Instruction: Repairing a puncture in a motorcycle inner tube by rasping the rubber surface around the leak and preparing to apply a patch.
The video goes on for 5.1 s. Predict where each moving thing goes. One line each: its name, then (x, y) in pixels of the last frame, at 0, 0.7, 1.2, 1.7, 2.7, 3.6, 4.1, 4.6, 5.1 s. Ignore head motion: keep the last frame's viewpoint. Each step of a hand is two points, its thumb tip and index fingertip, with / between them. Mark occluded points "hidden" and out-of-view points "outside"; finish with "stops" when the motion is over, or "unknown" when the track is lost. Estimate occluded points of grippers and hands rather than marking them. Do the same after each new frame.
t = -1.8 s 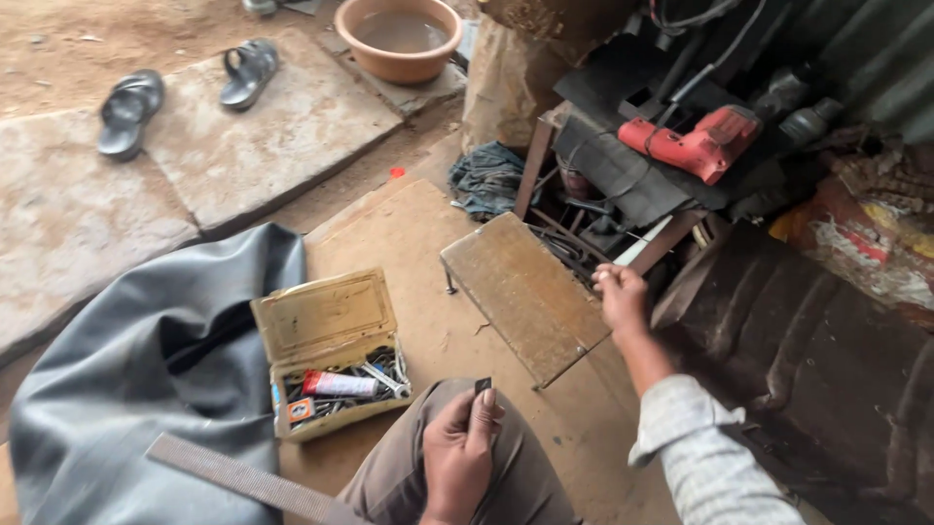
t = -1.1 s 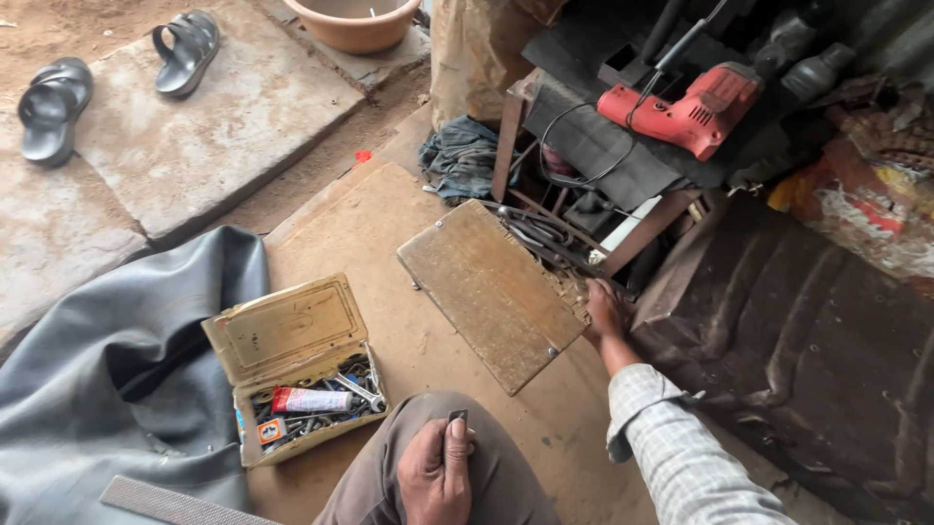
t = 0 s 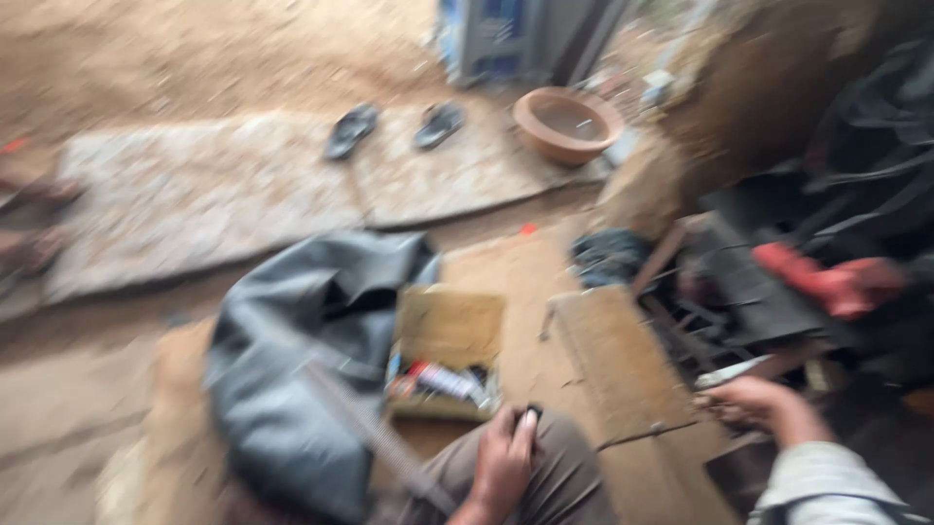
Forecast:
small black rubber patch: (533, 411) (283, 442) (290, 447) (301, 455) (321, 457) (325, 457) (330, 459) stops
large brass-handled scissors: (706, 400) (493, 366) (426, 432) (372, 481) stops
left hand: (528, 419)/(535, 416) (278, 449)/(291, 442) (278, 452)/(293, 450) (297, 463)/(306, 463) (315, 470)/(326, 476) (322, 472)/(331, 473) stops
right hand: (706, 396)/(698, 408) (506, 419)/(490, 405) (416, 494)/(431, 490) outside/(399, 495) outside/(389, 493) outside/(386, 491) outside/(393, 491) outside/(401, 496) outside/(402, 496)

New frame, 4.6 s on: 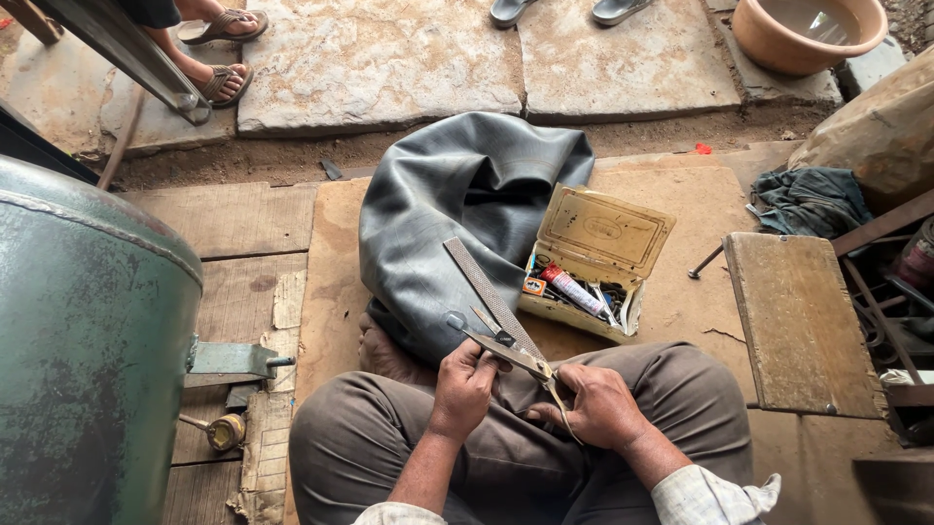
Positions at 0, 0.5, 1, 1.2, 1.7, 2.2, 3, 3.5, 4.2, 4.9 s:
left hand: (497, 352)/(507, 357) (496, 351)/(506, 356) (498, 350)/(507, 355) (497, 351)/(506, 355) (507, 357)/(514, 366) (506, 357)/(514, 364) (509, 357)/(513, 336) stops
right hand: (530, 415)/(560, 391) (531, 415)/(559, 390) (532, 412)/(558, 390) (531, 415)/(561, 392) (527, 421)/(556, 388) (531, 415)/(566, 396) stops

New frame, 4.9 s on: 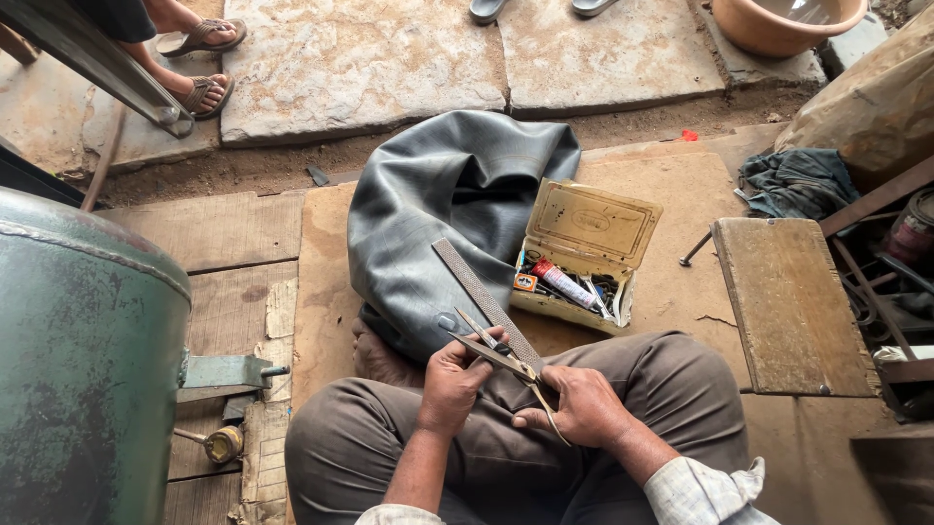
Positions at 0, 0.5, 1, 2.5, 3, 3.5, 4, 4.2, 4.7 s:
small black rubber patch: (499, 349) (495, 347) (486, 352) (543, 382) (502, 367) (502, 365) (499, 356) stops
large brass-handled scissors: (524, 372) (524, 373) (523, 380) (701, 397) (701, 397) (703, 404) (706, 400) (710, 404) (648, 358)
left hand: (497, 357)/(499, 331) (489, 359)/(499, 334) (453, 338)/(472, 337) (537, 365)/(544, 372) (505, 366)/(509, 342) (504, 367)/(498, 341) (497, 353)/(488, 332) (499, 360)/(489, 332) (494, 352)/(486, 322)
right hand: (515, 426)/(558, 398) (518, 422)/(561, 402) (521, 438)/(561, 404) (548, 384)/(544, 372) (696, 303)/(687, 302) (725, 432)/(735, 403) (737, 458)/(738, 422) (743, 459)/(755, 429) (620, 406)/(640, 415)

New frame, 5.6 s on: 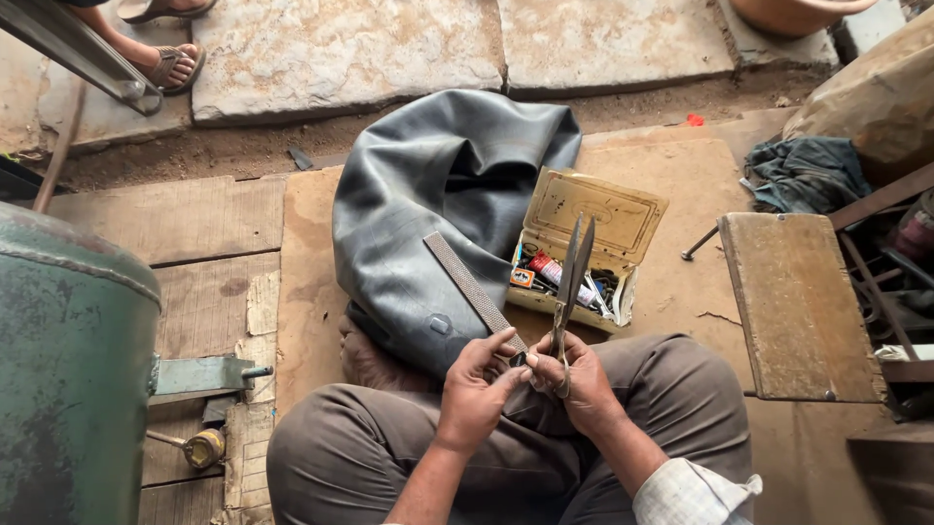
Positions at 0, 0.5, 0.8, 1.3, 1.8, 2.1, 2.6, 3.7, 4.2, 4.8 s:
small black rubber patch: (518, 360) (507, 350) (486, 344) (471, 363) (472, 358) (474, 355) stops
large brass-handled scissors: (563, 312) (556, 315) (534, 353) (525, 372) stops
left hand: (525, 373)/(514, 334) (507, 356)/(506, 341) (483, 348)/(485, 340) (479, 353)/(488, 351) stops
right hand: (532, 357)/(540, 349) (527, 360)/(536, 357) (515, 398)/(546, 374) (513, 428)/(554, 389) (512, 425)/(551, 388) (511, 423)/(551, 390) (511, 416)/(549, 391) (504, 422)/(545, 391) stops

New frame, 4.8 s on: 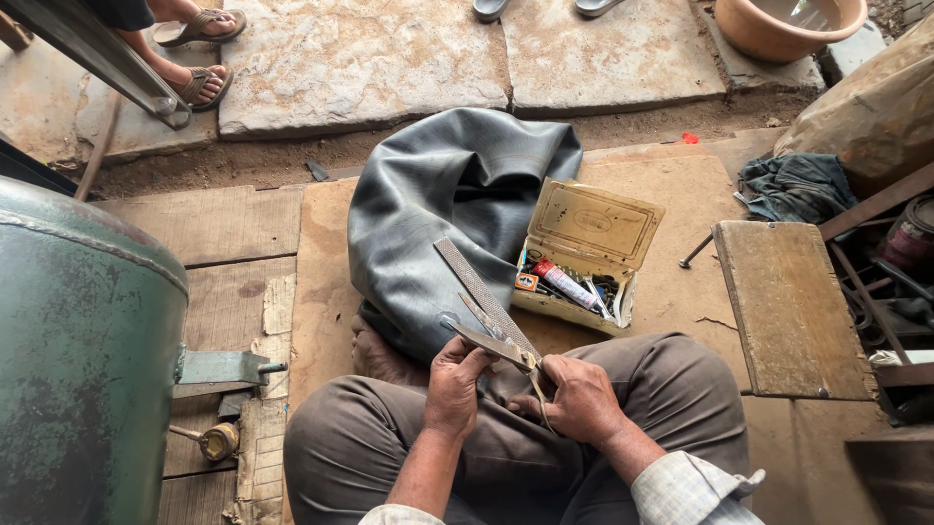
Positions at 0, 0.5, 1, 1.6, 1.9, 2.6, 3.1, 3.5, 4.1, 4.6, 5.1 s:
small black rubber patch: (487, 349) (482, 339) (480, 345) (483, 346) (484, 345) (477, 338) (473, 338) (473, 334) (472, 342) (480, 343) (483, 346)
left hand: (489, 346)/(492, 342) (483, 342)/(486, 338) (478, 342)/(481, 337) (483, 345)/(485, 340) (484, 345)/(486, 341) (477, 342)/(476, 336) (468, 337)/(466, 332) (471, 336)/(469, 320) (471, 339)/(475, 332) (479, 341)/(483, 336) (484, 344)/(489, 340)

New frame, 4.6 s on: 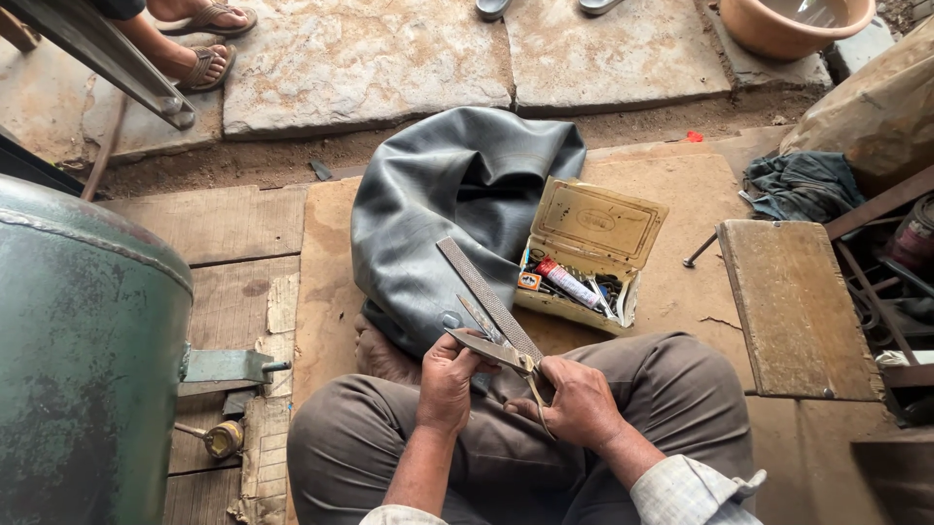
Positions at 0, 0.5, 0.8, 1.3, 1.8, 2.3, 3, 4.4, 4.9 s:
large brass-handled scissors: (525, 363) (526, 362) (527, 363) (531, 360) (527, 365) (528, 360) (529, 360) (893, 348) (893, 348)
right hand: (507, 411)/(542, 381) (507, 409)/(541, 383) (511, 402)/(548, 388) (512, 406)/(555, 388) (508, 414)/(541, 383) (508, 411)/(543, 382) (509, 407)/(545, 384) (868, 394)/(832, 417) unknown

